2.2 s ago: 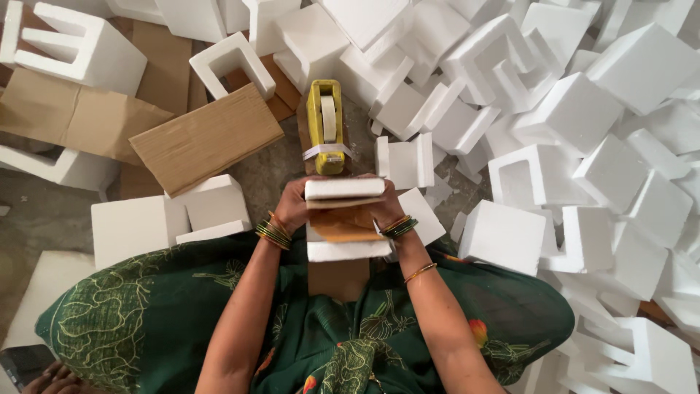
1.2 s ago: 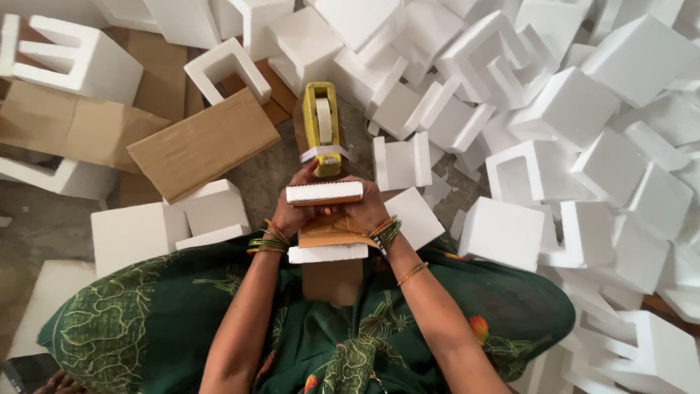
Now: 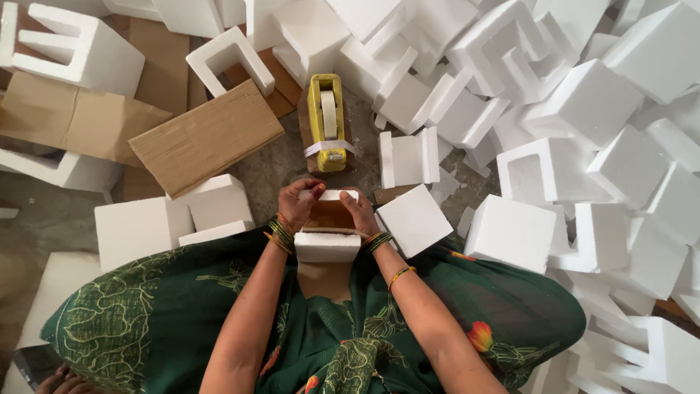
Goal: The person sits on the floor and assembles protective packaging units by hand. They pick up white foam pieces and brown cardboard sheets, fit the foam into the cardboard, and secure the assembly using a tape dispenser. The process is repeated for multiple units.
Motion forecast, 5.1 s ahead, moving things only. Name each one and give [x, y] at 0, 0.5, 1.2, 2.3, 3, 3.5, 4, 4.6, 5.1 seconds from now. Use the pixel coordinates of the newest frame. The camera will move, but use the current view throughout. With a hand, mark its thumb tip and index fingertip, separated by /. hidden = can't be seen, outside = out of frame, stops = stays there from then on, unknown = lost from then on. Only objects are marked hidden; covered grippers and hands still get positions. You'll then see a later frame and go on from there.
white foam channel covered with cardboard: [327, 228] [328, 230] [325, 227] [326, 227] [329, 229] [332, 226] [341, 224] stops
left hand: [321, 187]/[322, 186] [330, 200]/[326, 188] [319, 202]/[323, 187] [333, 209]/[322, 184] [334, 210]/[326, 190] [324, 201]/[318, 176] [312, 201]/[320, 177] stops
right hand: [344, 195]/[341, 192] [344, 193]/[341, 192] [329, 146]/[332, 144] [353, 215]/[355, 217] [349, 214]/[346, 205] [343, 215]/[341, 198] [354, 234]/[351, 225] [336, 135]/[340, 137] [343, 221]/[346, 218]

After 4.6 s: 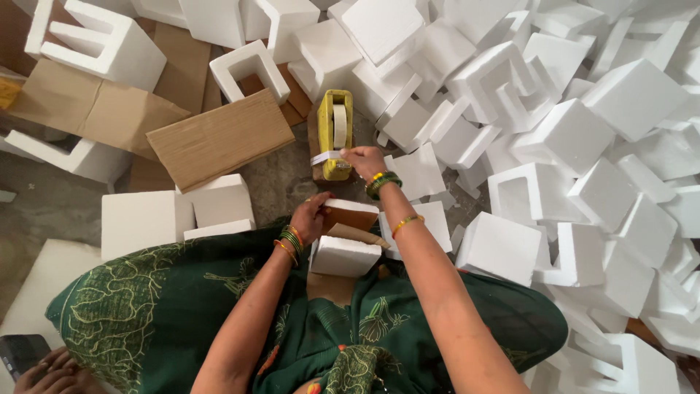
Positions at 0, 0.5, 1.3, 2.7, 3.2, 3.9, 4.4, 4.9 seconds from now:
white foam channel covered with cardboard: [347, 238] [346, 240] [347, 241] [367, 194] [356, 255] [349, 242] [336, 235] [343, 236]
left hand: [318, 213]/[331, 195] [322, 214]/[330, 198] [329, 229]/[329, 216] [373, 237]/[329, 172] [335, 241]/[342, 210] [340, 230]/[328, 178] [323, 223]/[298, 152] [326, 224]/[327, 213]
right hand: [346, 152]/[349, 154] [345, 235]/[348, 232] [335, 195]/[340, 198] [388, 195]/[410, 178] [357, 235]/[362, 189] [348, 230]/[354, 193] [334, 228]/[342, 203] [342, 225]/[353, 197]

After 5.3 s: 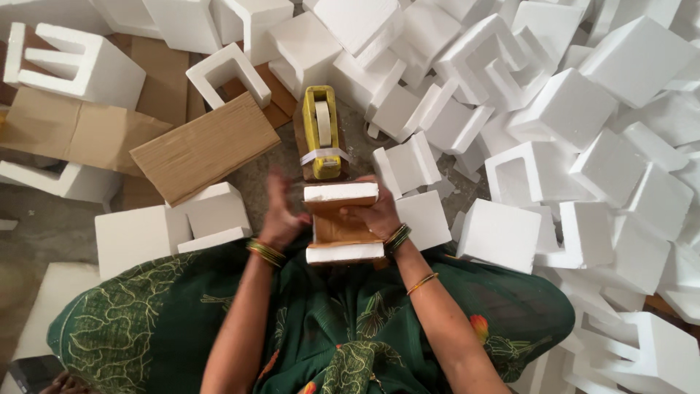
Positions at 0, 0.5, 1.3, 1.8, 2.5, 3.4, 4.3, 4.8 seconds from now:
white foam channel covered with cardboard: [343, 224] [332, 237] [332, 245] [329, 243] [324, 244] [338, 247] [343, 241] [346, 242]
left hand: [320, 226]/[290, 168] [320, 193]/[322, 189] [328, 218]/[334, 203] [332, 215]/[333, 203] [336, 221]/[326, 201] [347, 236]/[340, 210] [320, 221]/[323, 203] [319, 223]/[321, 203]
right hand: [339, 212]/[349, 183] [328, 227]/[330, 208] [344, 200]/[339, 196] [331, 182]/[330, 182] [337, 236]/[339, 233] [354, 222]/[355, 224] [366, 231]/[362, 217] [327, 151]/[334, 154]

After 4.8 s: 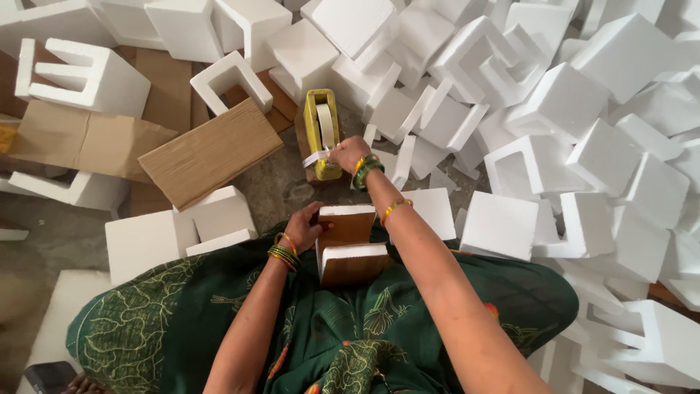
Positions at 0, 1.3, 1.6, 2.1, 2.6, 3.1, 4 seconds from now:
white foam channel covered with cardboard: [350, 244] [353, 246] [355, 245] [356, 248] [355, 250] [356, 251] [318, 207]
left hand: [323, 227]/[324, 206] [332, 231]/[325, 217] [337, 232]/[322, 218] [337, 236]/[326, 220] [342, 237]/[338, 212] [336, 248]/[321, 221] [310, 223]/[279, 218]
right hand: [328, 155]/[335, 158] [325, 202]/[331, 200] [329, 204]/[336, 201] [331, 202]/[341, 202] [336, 211]/[340, 205] [354, 224]/[335, 212] [324, 202]/[324, 201]

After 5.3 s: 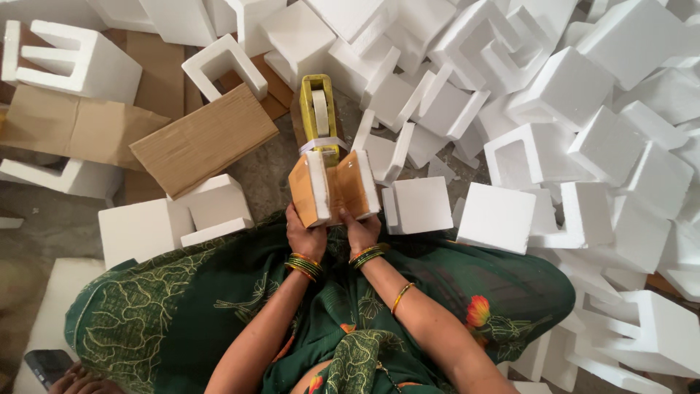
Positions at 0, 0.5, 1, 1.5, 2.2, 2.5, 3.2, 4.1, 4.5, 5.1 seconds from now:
white foam channel covered with cardboard: [334, 188] [323, 190] [328, 194] [326, 230] [343, 245] [345, 231] [208, 175] hidden hidden hidden
tan cardboard sheet: [205, 140] [205, 140] [205, 140] [205, 140] [205, 140] [205, 140] [205, 140] [185, 104] [309, 155] [273, 107]
orange-brown cardboard strip: hidden hidden hidden hidden hidden hidden hidden hidden [319, 226] [410, 150]
left hand: [320, 214]/[295, 200] [327, 218]/[297, 208] [326, 215]/[297, 207] [317, 247]/[291, 232] [316, 245]/[302, 227] [326, 240]/[348, 238] [213, 194]/[163, 170] [137, 145]/[140, 141] [257, 184]/[253, 176] [202, 193]/[197, 169]
right hand: [341, 211]/[352, 201] [338, 207]/[353, 203] [350, 216]/[360, 189] [370, 186]/[362, 184] [343, 180]/[336, 175] [354, 198]/[349, 197] [369, 175]/[365, 178] [366, 168]/[363, 162] [349, 164]/[357, 166] [416, 158]/[424, 146]

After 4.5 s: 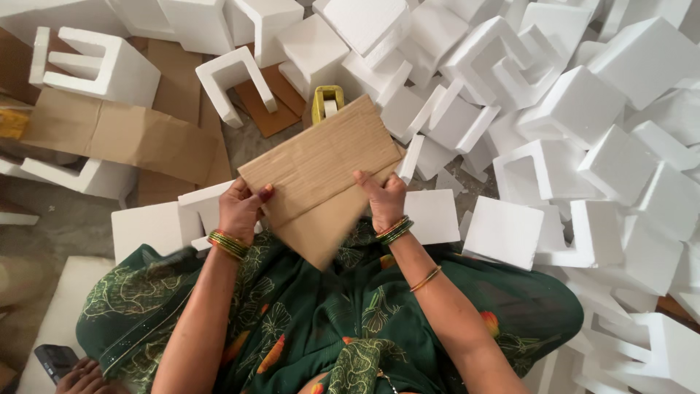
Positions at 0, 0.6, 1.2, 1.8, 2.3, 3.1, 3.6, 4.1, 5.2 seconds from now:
tan cardboard sheet: [319, 162] [288, 116] stops
orange-brown cardboard strip: [325, 232] [418, 163] [324, 220] [314, 210] [325, 217] [315, 222] [336, 223] [340, 218] [330, 222]
white U-shaped foam piece: [206, 213] [231, 207] [301, 252] [308, 227] [306, 241] [321, 241] [306, 231] [325, 243] [331, 237]
left hand: [267, 188]/[264, 179] [213, 194]/[211, 170] [306, 211]/[303, 206] [309, 209]/[314, 206] [308, 209]/[306, 202] [303, 227]/[295, 217] [311, 240]/[306, 218] [319, 227]/[314, 216] [315, 235]/[315, 219]
right hand: [358, 174]/[366, 176] [424, 171]/[432, 160] [353, 231]/[346, 215] [346, 276]/[337, 224] [335, 267]/[323, 236] [312, 281]/[313, 243] [300, 277]/[316, 260] [344, 225]/[350, 217] [343, 229]/[357, 216]

